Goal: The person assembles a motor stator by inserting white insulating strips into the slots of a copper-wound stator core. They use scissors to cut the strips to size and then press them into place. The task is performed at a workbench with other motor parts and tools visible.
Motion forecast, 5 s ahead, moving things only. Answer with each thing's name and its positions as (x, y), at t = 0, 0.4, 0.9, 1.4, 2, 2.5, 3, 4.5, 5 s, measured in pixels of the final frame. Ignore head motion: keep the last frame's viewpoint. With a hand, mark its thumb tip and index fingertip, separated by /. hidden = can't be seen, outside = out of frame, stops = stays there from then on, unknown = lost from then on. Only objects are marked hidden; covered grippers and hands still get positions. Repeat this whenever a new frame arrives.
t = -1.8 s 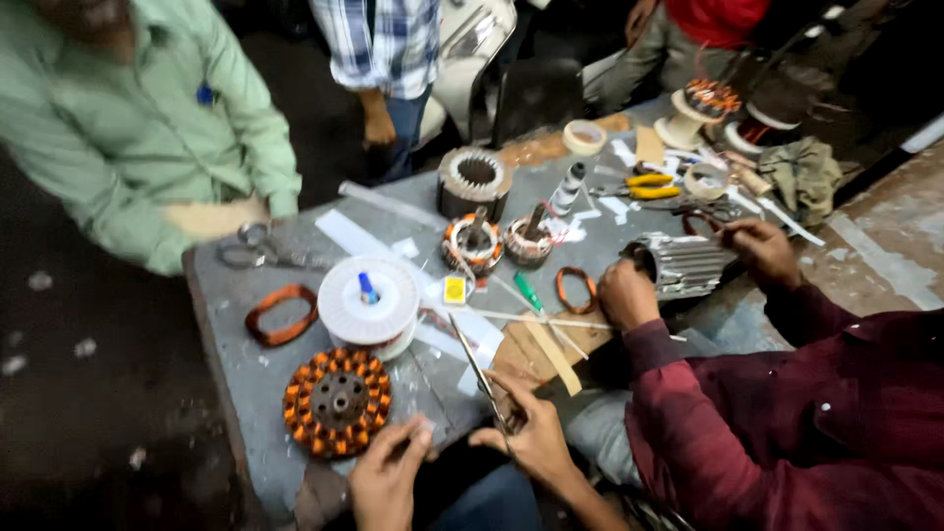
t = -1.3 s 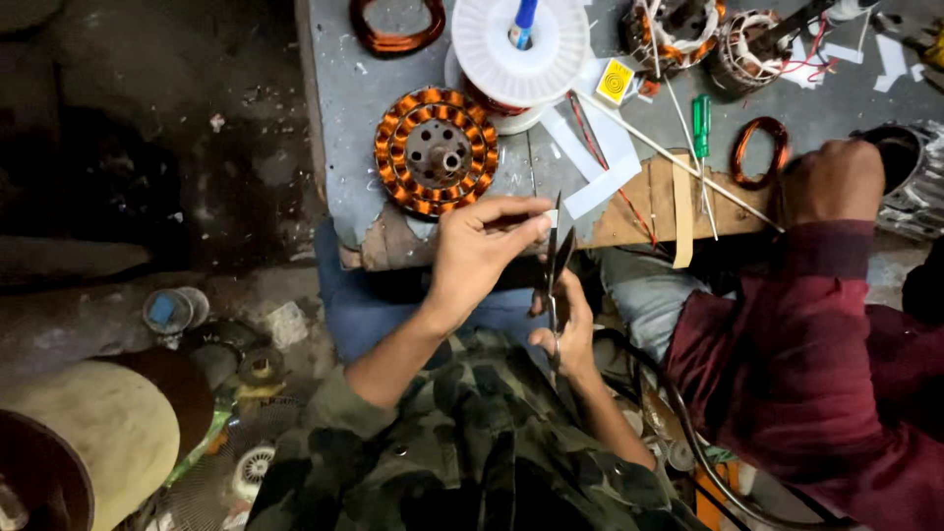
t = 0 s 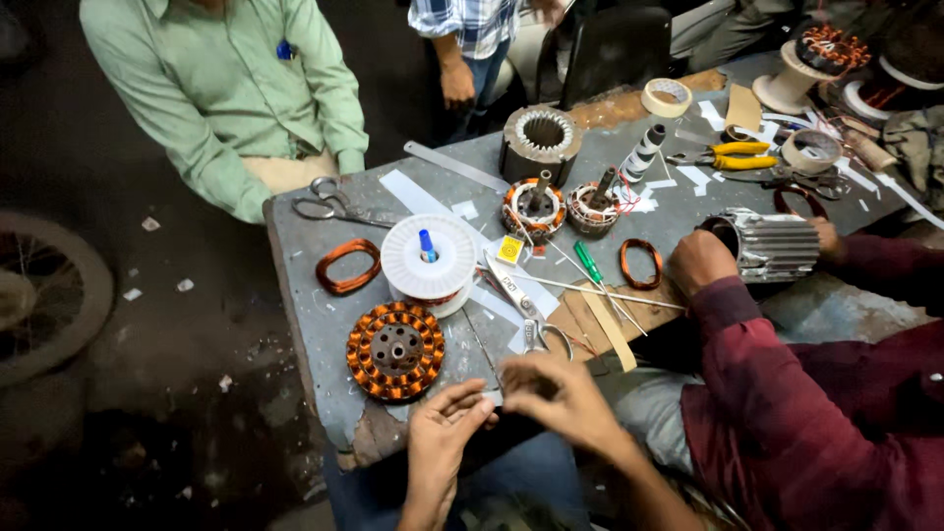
large silver scissors: (528, 310) (528, 310) (528, 310) (528, 310) (528, 310) (528, 310) (524, 306) (586, 340) (524, 419)
white insulating strip: (519, 339) (519, 339) (519, 339) (519, 339) (519, 339) (519, 339) (519, 339) (496, 344) (522, 339)
small white insulation piece: (493, 398) (508, 416) (497, 408) hidden hidden hidden hidden hidden hidden
left hand: (486, 407)/(485, 386) (491, 426)/(493, 414) (489, 431)/(487, 410) (435, 406)/(417, 385) (429, 400)/(416, 383) (431, 403)/(417, 385) (524, 410)/(516, 384) (484, 368)/(478, 348) (485, 359)/(481, 341)
right hand: (515, 402)/(508, 370) (520, 415)/(513, 408) (509, 407)/(507, 401) (463, 370)/(450, 361) (448, 378)/(446, 367) (490, 398)/(458, 370) (542, 362)/(542, 321) (543, 375)/(573, 333) (520, 482)/(519, 403)

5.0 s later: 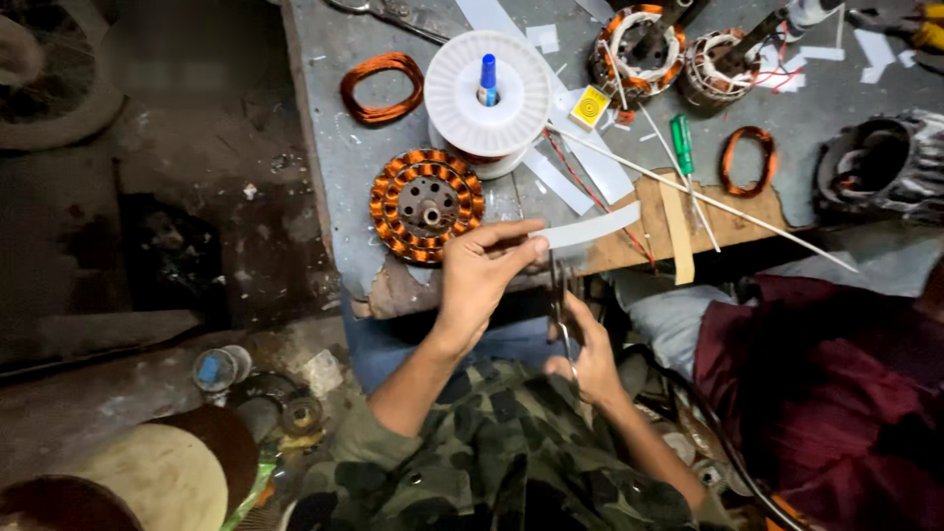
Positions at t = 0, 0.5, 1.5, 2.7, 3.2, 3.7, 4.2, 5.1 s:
large silver scissors: (562, 313) (558, 287) (598, 256) (600, 189) stops
small white insulation piece: hidden (535, 240) (535, 252) (544, 284) (544, 283) (559, 267) (550, 269) (501, 256)
left hand: (540, 247)/(539, 224) (536, 248)/(538, 224) (535, 260)/(536, 233) (532, 294)/(534, 281) (539, 295)/(535, 275) (490, 288)/(484, 278) (461, 267)/(438, 227) (461, 267)/(461, 233)
right hand: (544, 373)/(558, 292) (528, 335)/(554, 275) (552, 301)/(593, 249) (552, 291)/(545, 281) (556, 289)/(557, 280) (573, 274)/(578, 268) (564, 274)/(566, 267) (509, 260)/(507, 248)

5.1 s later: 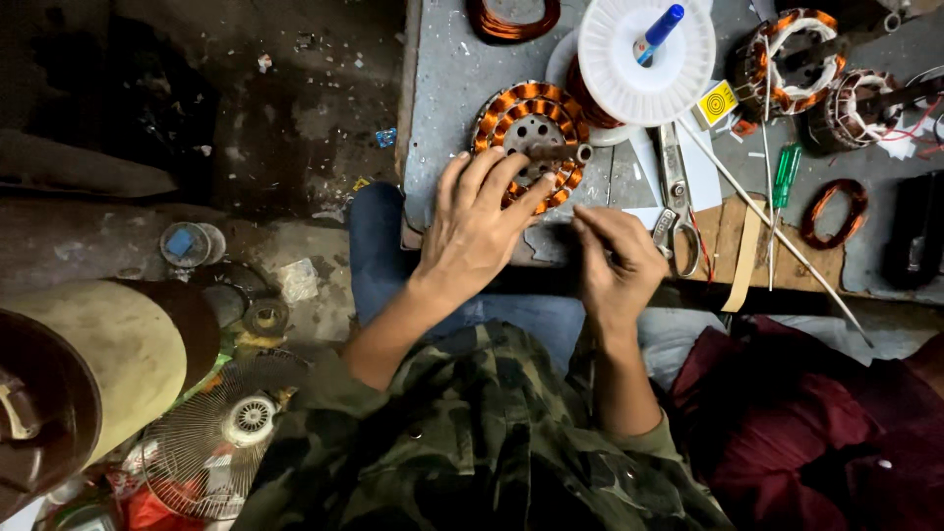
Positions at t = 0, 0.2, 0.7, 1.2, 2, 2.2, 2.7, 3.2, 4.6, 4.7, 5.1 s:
round flat copper-wound stator: (531, 145) (530, 143) (531, 138) (536, 125) (530, 131) (535, 124) (553, 124) (574, 136) (560, 115) (551, 120) (551, 120)
small white insulation piece: (574, 215) (554, 201) hidden hidden hidden hidden hidden hidden hidden hidden hidden
left hand: (527, 212)/(546, 177) (529, 212)/(554, 173) (529, 208)/(555, 170) (541, 200)/(575, 156) (534, 202)/(575, 161) (544, 193)/(572, 154) (580, 178)/(545, 104) (572, 150)/(620, 154) (551, 186)/(555, 95) (535, 163)/(514, 99) (595, 177)/(615, 137)
right hand: (579, 221)/(584, 209) (566, 207)/(574, 195) (561, 211)/(568, 197) (568, 198)/(585, 183) (576, 226)/(581, 182) (567, 218)/(569, 180) (579, 191)/(613, 145) (566, 182)/(573, 165) (585, 147)/(577, 144) (620, 152)/(599, 163) (627, 205)/(600, 217)

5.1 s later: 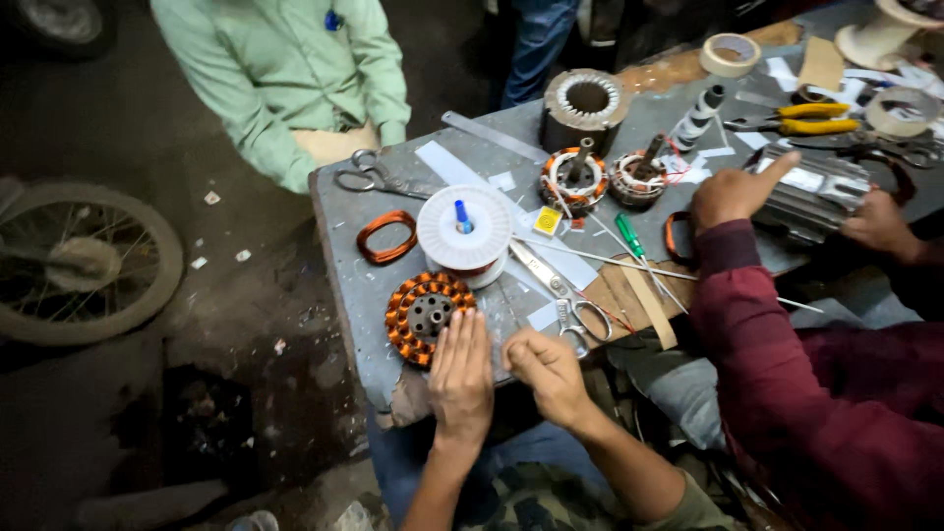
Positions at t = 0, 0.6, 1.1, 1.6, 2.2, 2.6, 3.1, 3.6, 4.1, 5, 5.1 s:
left hand: (482, 340)/(477, 312) (471, 366)/(478, 340) (469, 393)/(484, 376) (511, 442)/(510, 417) (528, 484)/(524, 442) (448, 383)/(446, 340) (419, 374)/(453, 351) (448, 376)/(459, 349) (466, 376)/(471, 350) (479, 369)/(480, 352) (474, 370)/(474, 352)
right hand: (516, 346)/(508, 363) (499, 389)/(495, 409) (576, 386)/(549, 352) (520, 381)/(489, 411) (491, 377)/(483, 394) (503, 369)/(501, 357) (492, 354)/(491, 344) (492, 345)/(491, 333) (490, 368)/(487, 353) stops

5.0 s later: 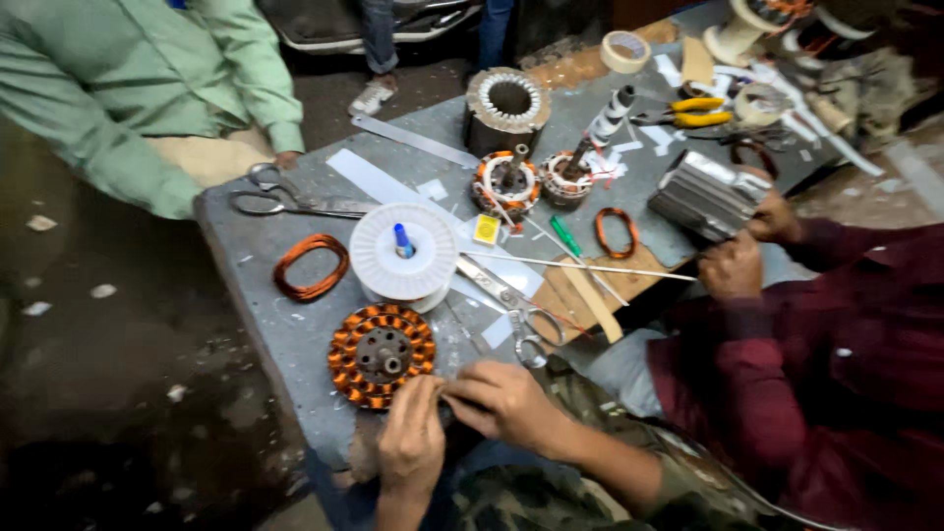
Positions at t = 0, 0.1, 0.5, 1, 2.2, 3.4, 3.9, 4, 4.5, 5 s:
large silver scissors: (509, 299) (509, 299) (509, 299) (509, 299) (509, 433) (484, 450) (498, 280) (493, 279) (497, 269) (497, 269)
left hand: (431, 393)/(429, 375) (426, 395)/(424, 377) (424, 395)/(421, 378) (422, 392)/(421, 377) (396, 392)/(400, 389) (390, 399)/(392, 392) (398, 385)/(401, 378) (399, 391)/(402, 381) (410, 386)/(409, 369) (412, 388)/(412, 378)
right hand: (452, 396)/(452, 381) (446, 396)/(446, 382) (447, 391)/(449, 376) (445, 405)/(442, 388) (518, 481)/(505, 428) (507, 497)/(482, 439) (495, 325)/(513, 269) (501, 322)/(509, 270) (427, 396)/(408, 373) (431, 404)/(423, 384)

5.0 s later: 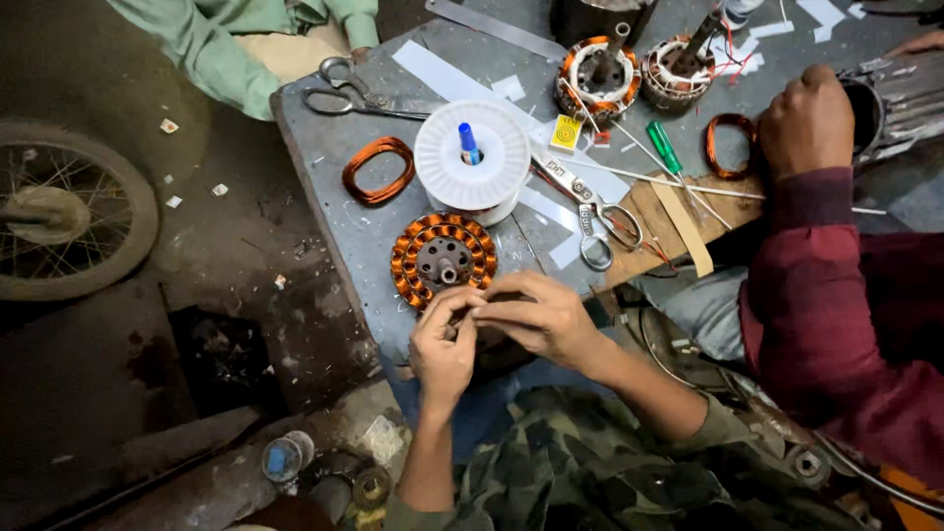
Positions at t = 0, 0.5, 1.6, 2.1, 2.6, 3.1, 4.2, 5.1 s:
round flat copper-wound stator: (443, 263) (443, 263) (443, 263) (443, 263) (443, 263) (438, 268) (423, 270) (417, 276)
left hand: (472, 309)/(473, 298) (476, 305)/(473, 295) (458, 307)/(453, 294) (458, 318)/(441, 302) (453, 316)/(438, 302) (414, 262)/(417, 245) (383, 356)/(387, 348) (425, 355)/(422, 347)
right hand: (489, 327)/(482, 306) (598, 178)/(602, 161) (481, 309)/(474, 286) (474, 311)/(466, 292) (477, 311)/(469, 304) (441, 305)/(446, 258) (432, 269)/(412, 261) (437, 286)/(410, 272)

